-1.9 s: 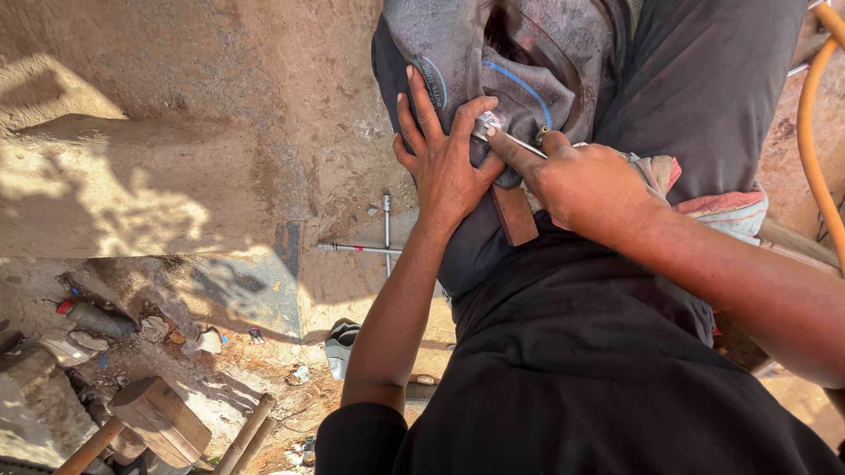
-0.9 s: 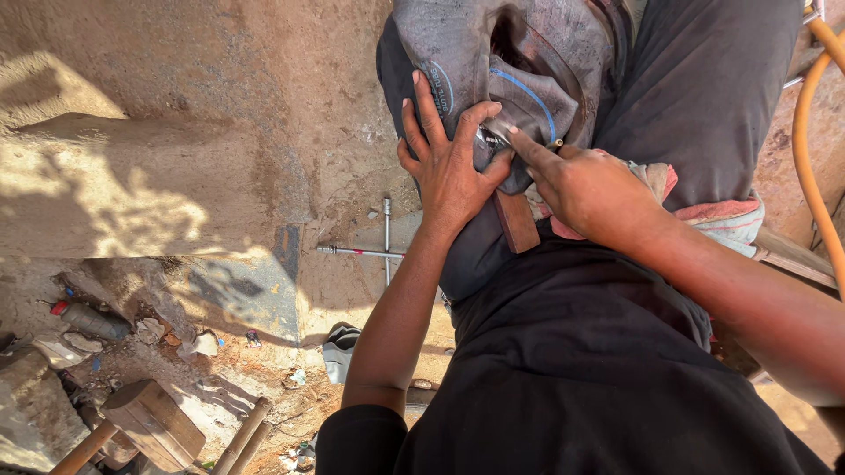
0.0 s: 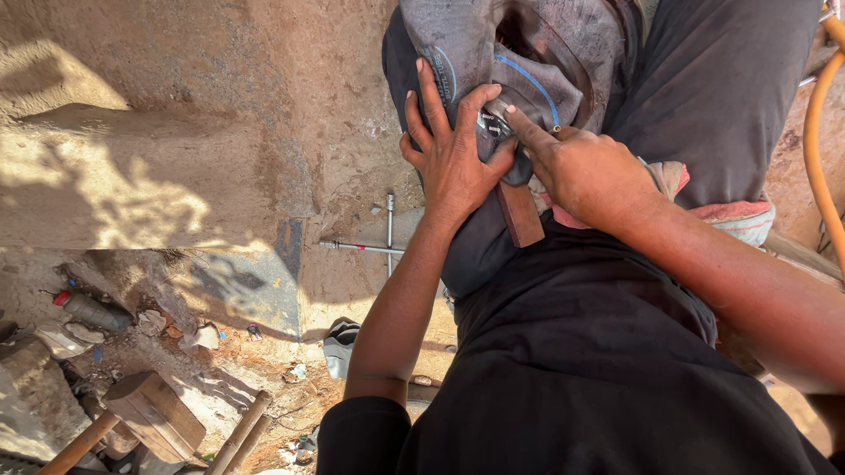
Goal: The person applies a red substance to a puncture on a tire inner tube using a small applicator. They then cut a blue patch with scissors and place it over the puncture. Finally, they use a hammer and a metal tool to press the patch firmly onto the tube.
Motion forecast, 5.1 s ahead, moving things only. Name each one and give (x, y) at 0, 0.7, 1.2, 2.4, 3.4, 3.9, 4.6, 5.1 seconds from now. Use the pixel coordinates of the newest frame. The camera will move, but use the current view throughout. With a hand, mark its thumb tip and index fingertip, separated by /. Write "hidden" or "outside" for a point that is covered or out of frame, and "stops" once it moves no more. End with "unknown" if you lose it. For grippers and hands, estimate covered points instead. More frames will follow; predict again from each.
metal tire lever: (504, 123) (507, 133) (496, 127) (528, 149) (547, 158) (542, 165) (530, 150) (525, 144)
left hand: (515, 149)/(494, 87) (513, 154)/(499, 92) (509, 155)/(500, 99) (518, 157)/(504, 102) (521, 164)/(510, 103) stops
right hand: (544, 179)/(525, 118) (543, 182)/(514, 126) (549, 204)/(515, 127) (551, 179)/(529, 127) (565, 176)/(534, 137) (569, 191)/(539, 147) (565, 192)/(542, 139) (556, 191)/(539, 134)

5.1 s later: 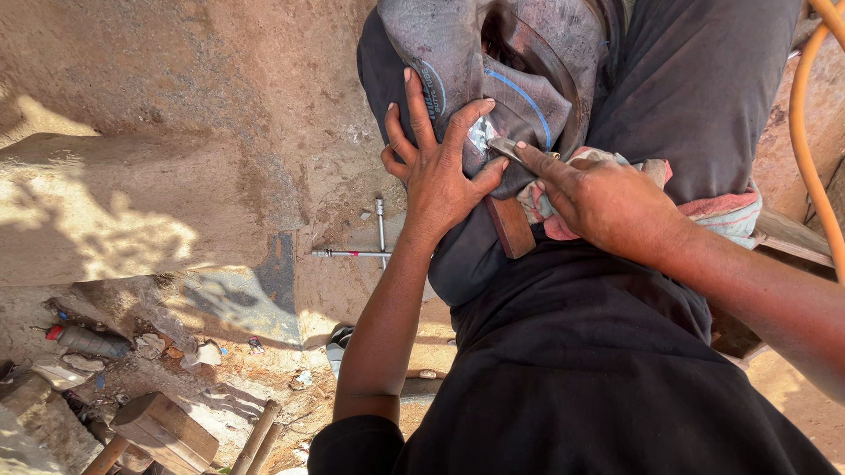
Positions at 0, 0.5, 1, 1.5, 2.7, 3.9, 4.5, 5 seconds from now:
grey rubber inner tube: (494, 77) (497, 70) (499, 70) (500, 72) (504, 78) (473, 91) (475, 87) (485, 85)
metal tire lever: (510, 150) (515, 146) (504, 141) (500, 140) (484, 135) (496, 129) (501, 130) (515, 127)
left hand: (506, 168)/(487, 110) (507, 167)/(489, 109) (506, 165)/(487, 105) (503, 162)/(486, 103) (500, 164)/(490, 105) (509, 162)/(485, 117) (508, 164)/(489, 121) (512, 168)/(499, 125)
right hand: (544, 197)/(523, 139) (547, 182)/(524, 132) (542, 174)/(517, 129) (538, 181)/(507, 128) (539, 189)/(504, 131) (529, 98)/(506, 92) (539, 93)/(521, 89) (556, 105)/(515, 104)

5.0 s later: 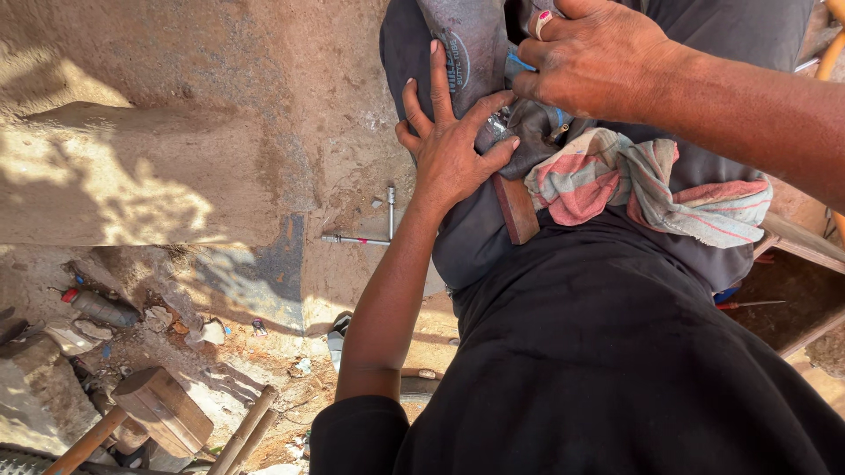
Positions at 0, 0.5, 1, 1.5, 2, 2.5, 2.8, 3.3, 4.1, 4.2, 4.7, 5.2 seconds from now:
grey rubber inner tube: (495, 63) (500, 74) (498, 73) (497, 75) (497, 77) (497, 75) (496, 75) (527, 56) (522, 54) (524, 50) stops
metal tire lever: (520, 100) (528, 94) (528, 96) (525, 99) (524, 102) (523, 103) (521, 102) (675, 63) (654, 128) (667, 143) (652, 137) (664, 156)
left hand: (517, 148)/(506, 104) (516, 146)/(509, 107) (515, 147)/(507, 109) (513, 147)/(507, 109) (512, 149)/(507, 111) (513, 147)/(507, 112) (512, 146)/(507, 112) (517, 146)/(510, 103) (512, 144)/(500, 96) (512, 146)/(500, 98) (512, 145)/(497, 92) (513, 141)/(499, 87)
right hand: (561, 79)/(521, 77) (560, 67)/(516, 63) (544, 83)/(518, 70) (536, 90)/(515, 74) (532, 95)/(512, 76) (527, 93)/(506, 79) (523, 96)/(504, 82) (558, 123)/(534, 92) (554, 145)/(511, 93) (555, 149)/(507, 97) (559, 148)/(515, 89) (548, 149)/(517, 89)

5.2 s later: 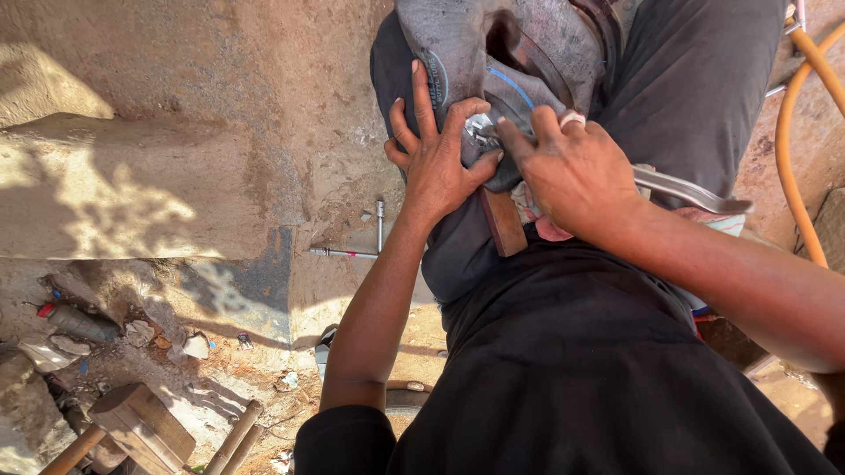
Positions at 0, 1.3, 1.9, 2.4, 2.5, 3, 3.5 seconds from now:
grey rubber inner tube: (508, 66) (495, 67) (525, 58) outside outside outside outside
metal tire lever: (642, 177) (784, 142) hidden hidden hidden hidden hidden
red and grey striped cloth: (693, 219) (693, 219) (737, 190) (780, 182) (683, 170) (746, 276) outside
flat reddish-brown wooden strip: (502, 222) (502, 222) (502, 222) (502, 222) (538, 140) (790, 285) (751, 309)
left hand: (498, 159)/(485, 107) (482, 147)/(449, 152) (467, 75)/(463, 41) outside outside (423, 7)/outside outside
right hand: (532, 168)/(501, 110) (830, 54)/outside (815, 195)/(801, 190) (638, 225)/(648, 191) (537, 195)/(566, 136) (829, 331)/(826, 288) (749, 347)/(767, 341)

